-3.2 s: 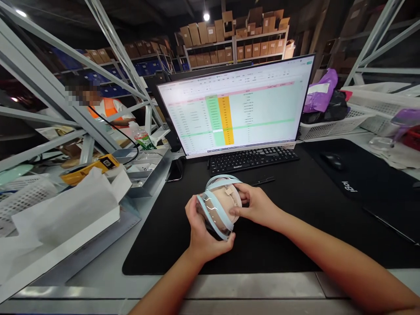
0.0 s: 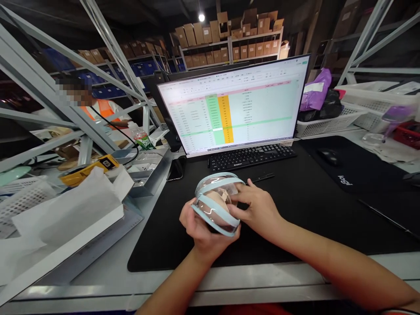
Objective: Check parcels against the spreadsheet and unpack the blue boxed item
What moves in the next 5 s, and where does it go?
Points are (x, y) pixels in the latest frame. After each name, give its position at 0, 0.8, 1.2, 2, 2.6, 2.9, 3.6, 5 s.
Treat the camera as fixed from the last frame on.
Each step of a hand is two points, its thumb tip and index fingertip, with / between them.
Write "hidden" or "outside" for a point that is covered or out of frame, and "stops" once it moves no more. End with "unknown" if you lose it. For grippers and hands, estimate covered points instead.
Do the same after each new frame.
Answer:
clear Sbeauty pouch with light blue trim: (218, 205) (235, 208) (234, 214) (236, 214) (238, 204) (244, 196) (227, 200) (222, 201)
right hand: (227, 204)/(228, 204) (235, 202)/(236, 196) (233, 204)/(229, 207) (239, 212)/(228, 214) (240, 224)/(230, 205) (243, 206)/(244, 190) (231, 211)/(232, 208) (250, 190)/(258, 193)

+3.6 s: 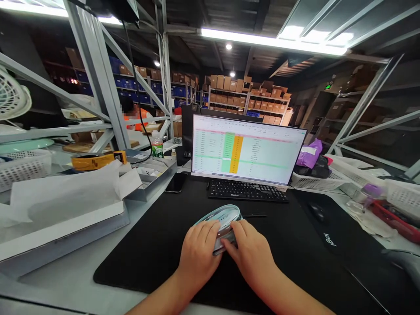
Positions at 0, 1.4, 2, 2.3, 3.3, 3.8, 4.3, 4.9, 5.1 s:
clear Sbeauty pouch with light blue trim: (220, 227) (216, 227) (257, 268) (237, 250) (233, 244) stops
left hand: (214, 241)/(221, 225) (215, 243)/(230, 234) (248, 284)/(254, 270) (249, 267)/(250, 249) (226, 198)/(225, 191) (230, 213)/(231, 212) (228, 209)/(229, 205) (229, 199)/(226, 188) (228, 199)/(225, 189)
right hand: (226, 237)/(228, 235) (245, 223)/(252, 228) (241, 241)/(239, 237) (306, 210)/(311, 205) (308, 227)/(306, 227) (218, 197)/(219, 191) (271, 192)/(272, 190) (311, 210)/(313, 204) (311, 211)/(312, 204)

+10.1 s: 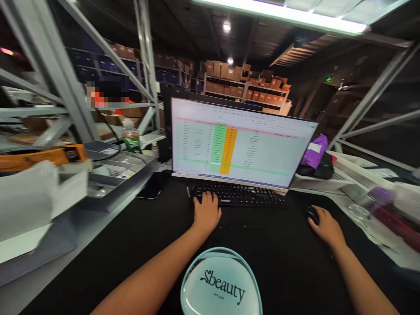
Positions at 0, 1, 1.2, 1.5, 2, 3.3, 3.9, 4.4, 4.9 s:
left hand: (218, 207)/(214, 194) (215, 204)/(207, 187) (214, 204)/(207, 188) (216, 204)/(210, 193) (216, 203)/(211, 194) stops
right hand: (308, 216)/(309, 206) (279, 207)/(283, 200) (282, 209)/(283, 204) (280, 209)/(278, 207) (277, 207)/(274, 202) (309, 218)/(309, 209) stops

